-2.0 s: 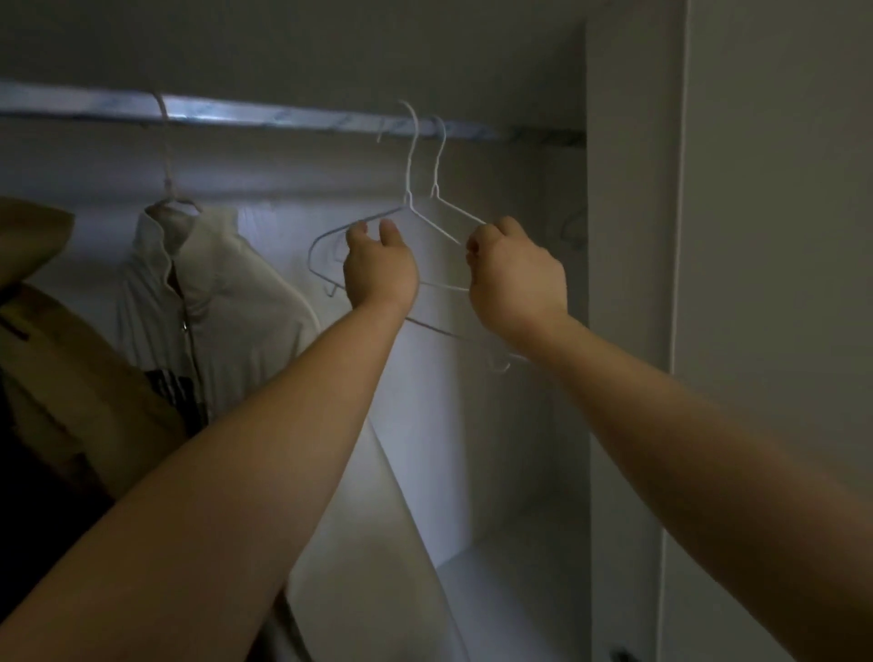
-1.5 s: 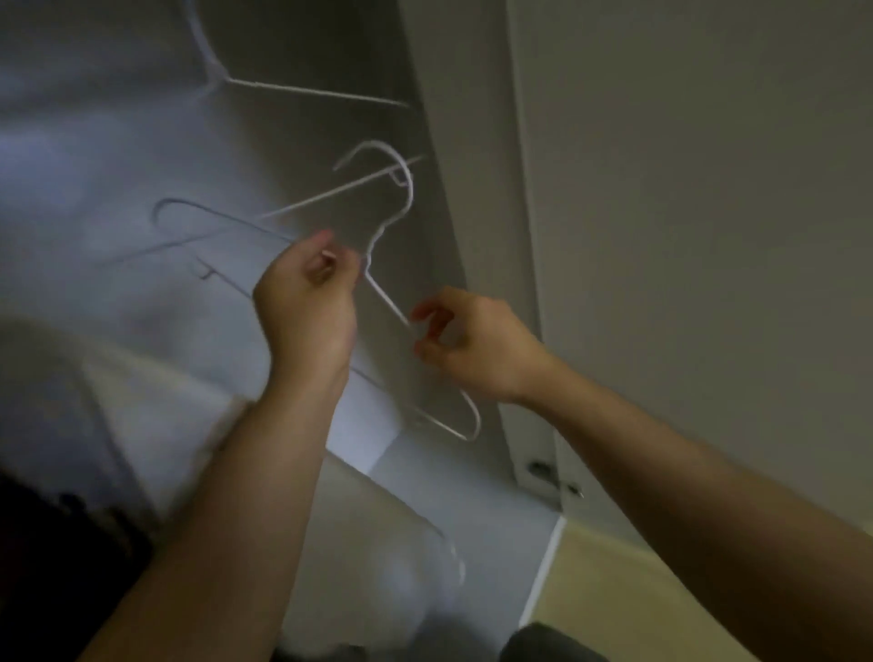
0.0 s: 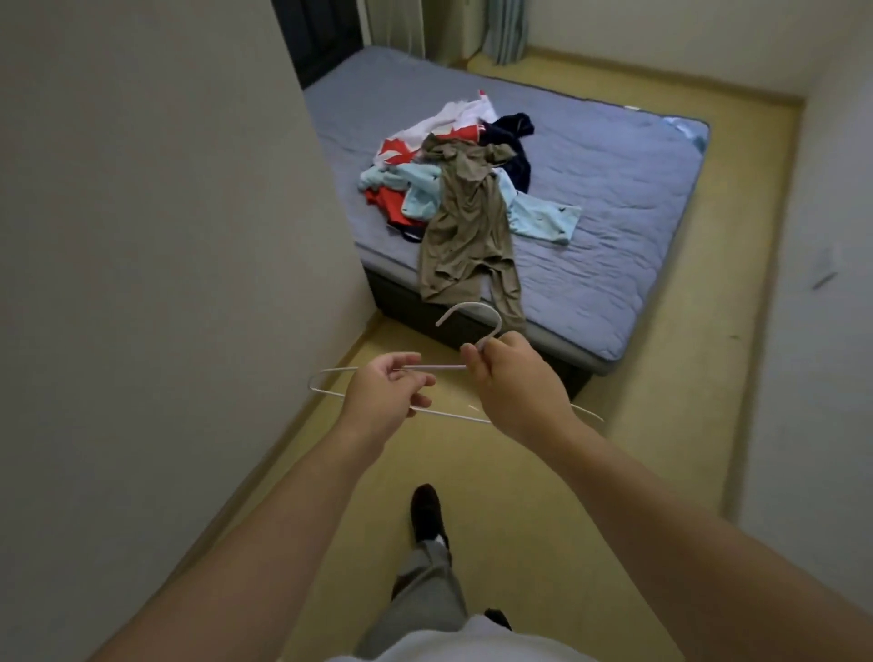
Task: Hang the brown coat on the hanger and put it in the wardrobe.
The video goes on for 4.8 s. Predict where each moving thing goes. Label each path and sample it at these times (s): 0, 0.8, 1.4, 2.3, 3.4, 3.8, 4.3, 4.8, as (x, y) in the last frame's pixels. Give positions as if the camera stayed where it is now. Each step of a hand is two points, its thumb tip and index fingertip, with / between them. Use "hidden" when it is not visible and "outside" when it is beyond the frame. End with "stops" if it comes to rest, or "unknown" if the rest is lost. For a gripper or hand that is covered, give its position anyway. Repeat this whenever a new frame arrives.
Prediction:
white wire hanger: (457, 390) (484, 174) (492, 150) (485, 143) (568, 73) (512, 38) outside outside
brown coat: (468, 218) (468, 218) (469, 221) (468, 227) (465, 156) (445, 216) (427, 164) (488, 182)
left hand: (422, 368)/(423, 353) (451, 152)/(454, 145) (463, 160)/(463, 159) (458, 161)/(456, 160) outside outside (454, 82)/(444, 124) (415, 45)/(428, 51)
right hand: (463, 341)/(466, 356) (494, 152)/(499, 175) (491, 141)/(493, 155) (483, 137)/(485, 146) (531, 76)/(546, 74) (502, 44)/(493, 34) outside outside

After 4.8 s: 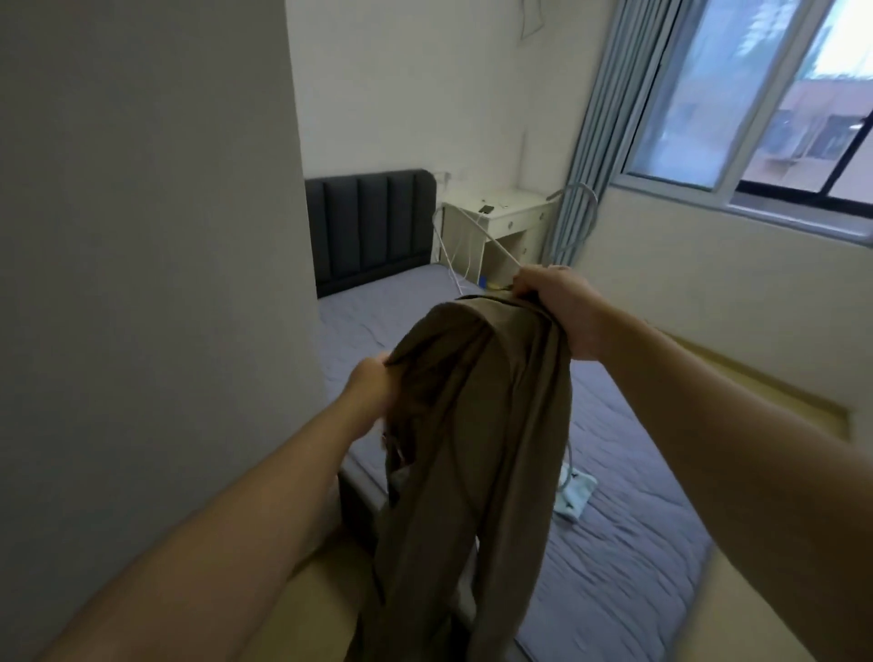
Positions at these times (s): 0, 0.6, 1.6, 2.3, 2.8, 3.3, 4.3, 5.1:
white wire hanger: (516, 273) (576, 337) (495, 294) (556, 351) (534, 344) (514, 321) (532, 343) (476, 318)
brown coat: (477, 464) (500, 439) (461, 476) (488, 470) (477, 463) (464, 462) (431, 438) (442, 462)
left hand: (401, 362)/(413, 370) (445, 248)/(452, 271) (457, 305)/(449, 267) (370, 346)/(379, 349) (401, 395)/(371, 379) (391, 488)/(386, 497) (406, 265)/(383, 305) (395, 417)/(385, 393)
right hand: (510, 295)/(507, 294) (563, 325)/(554, 333) (483, 323)/(479, 320) (520, 318)/(513, 321) (467, 296)/(479, 298) (460, 256)/(472, 257) (509, 344)/(510, 340) (460, 310)/(456, 308)

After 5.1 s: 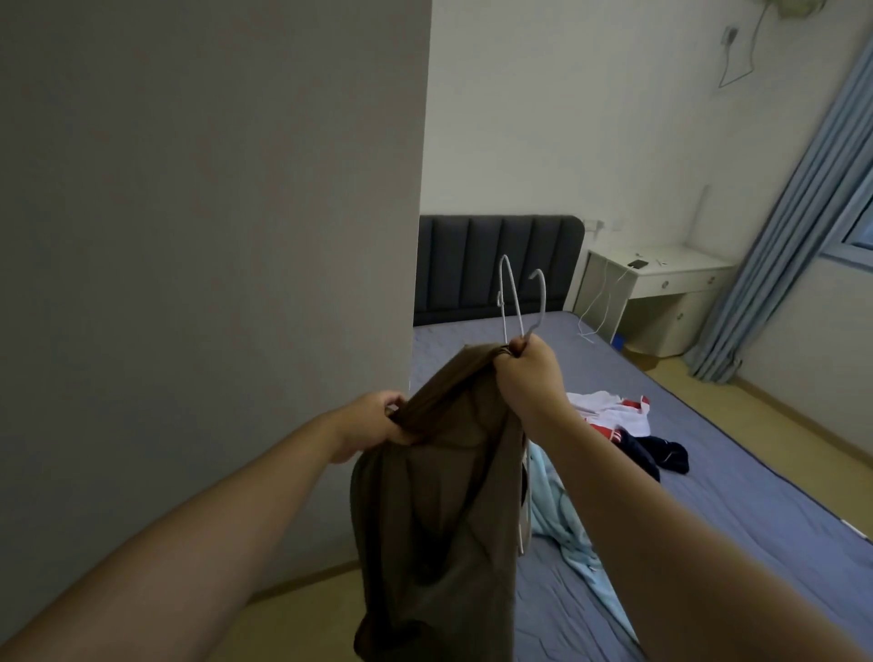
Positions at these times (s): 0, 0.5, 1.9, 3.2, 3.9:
white wire hanger: (518, 369) (546, 404) (406, 513) (366, 468) (355, 441)
brown coat: (439, 505) (463, 499) (266, 519) (313, 510) (325, 513)
left hand: (418, 445)/(420, 420) (419, 393)/(432, 402) (256, 346)/(260, 365) (291, 508)/(275, 515) (367, 403)/(330, 405)
right hand: (504, 357)/(498, 353) (520, 369)/(516, 375) (399, 462)/(407, 494) (389, 403)/(379, 409) (388, 416)/(375, 395)

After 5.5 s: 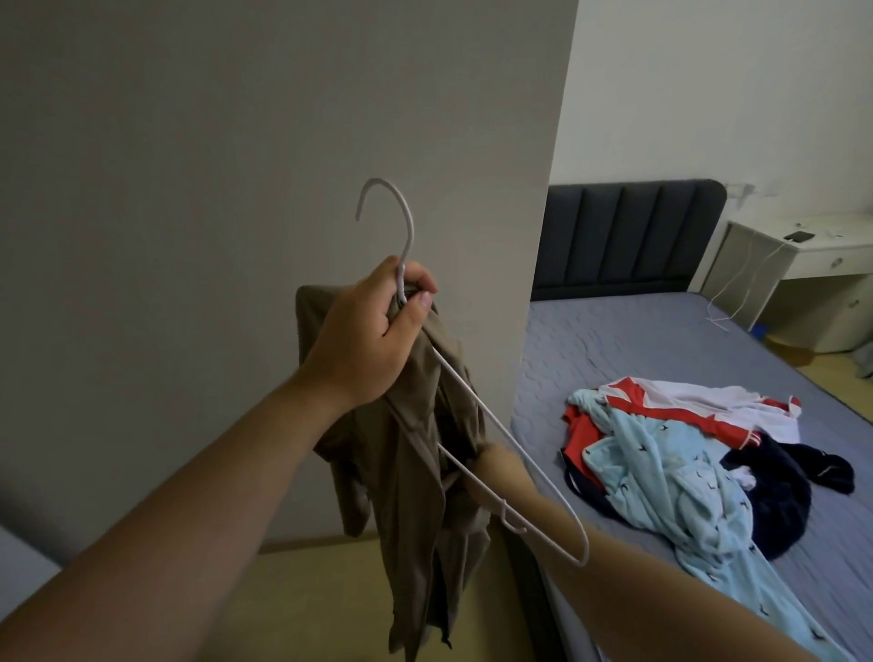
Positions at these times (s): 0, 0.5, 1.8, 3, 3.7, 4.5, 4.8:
white wire hanger: (416, 375) (338, 368) (248, 358) (308, 404) (289, 357) outside outside
brown coat: (402, 450) (389, 465) (353, 472) (329, 468) (301, 429) (126, 523) outside
left hand: (426, 291)/(431, 289) (337, 297)/(338, 300) (235, 281)/(236, 285) (316, 342)/(310, 349) (285, 301)/(289, 308) outside outside
right hand: (470, 462)/(473, 465) (529, 361)/(526, 378) (518, 404)/(500, 386) (388, 295)/(393, 322) (371, 330)/(395, 327) outside/(59, 435) outside

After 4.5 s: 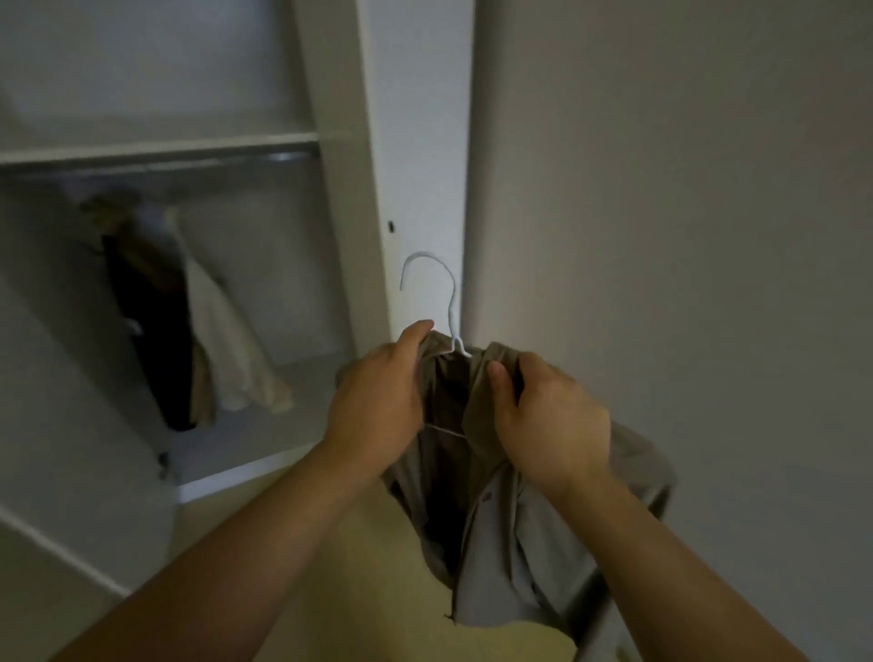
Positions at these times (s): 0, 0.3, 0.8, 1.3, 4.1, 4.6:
white wire hanger: (457, 393) (324, 370) (235, 312) (252, 256) (265, 226) (265, 215)
brown coat: (498, 498) (342, 467) (211, 407) (245, 309) (258, 250) (267, 245)
left hand: (416, 371)/(434, 319) (285, 348)/(275, 311) (217, 301)/(221, 278) (233, 249)/(245, 237) unknown
right hand: (499, 364)/(524, 394) (330, 330)/(350, 357) (237, 295)/(246, 307) (258, 250)/(252, 253) (276, 211)/(291, 221) (283, 247)/(288, 251)

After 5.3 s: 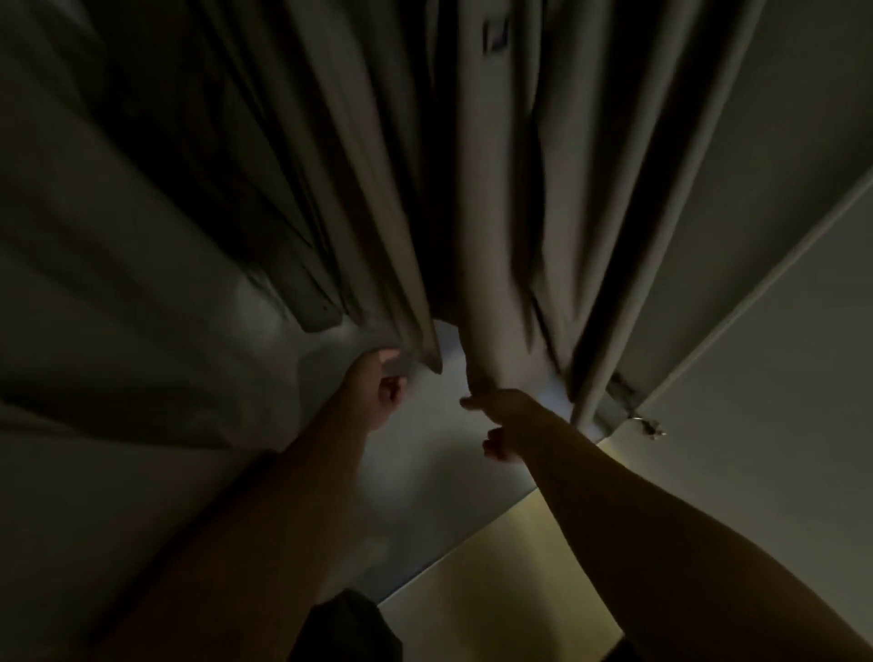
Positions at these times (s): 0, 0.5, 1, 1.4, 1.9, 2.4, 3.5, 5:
brown coat: (457, 177) (442, 238) (464, 215) (470, 226) (477, 231) (475, 240) (448, 235) (440, 235)
left hand: (399, 356)/(401, 365) (418, 361)/(422, 360) (447, 357)/(446, 346) (460, 368)/(462, 343) (474, 378)/(473, 348) (466, 344)/(456, 347) (419, 352)/(418, 344) (411, 332)/(410, 325)
right hand: (456, 406)/(483, 413) (488, 381)/(483, 384) (518, 358)/(502, 373) (488, 399)/(480, 388) (473, 368)/(472, 367) (461, 365)/(458, 360) (442, 379)/(440, 379) (426, 355)/(418, 349)

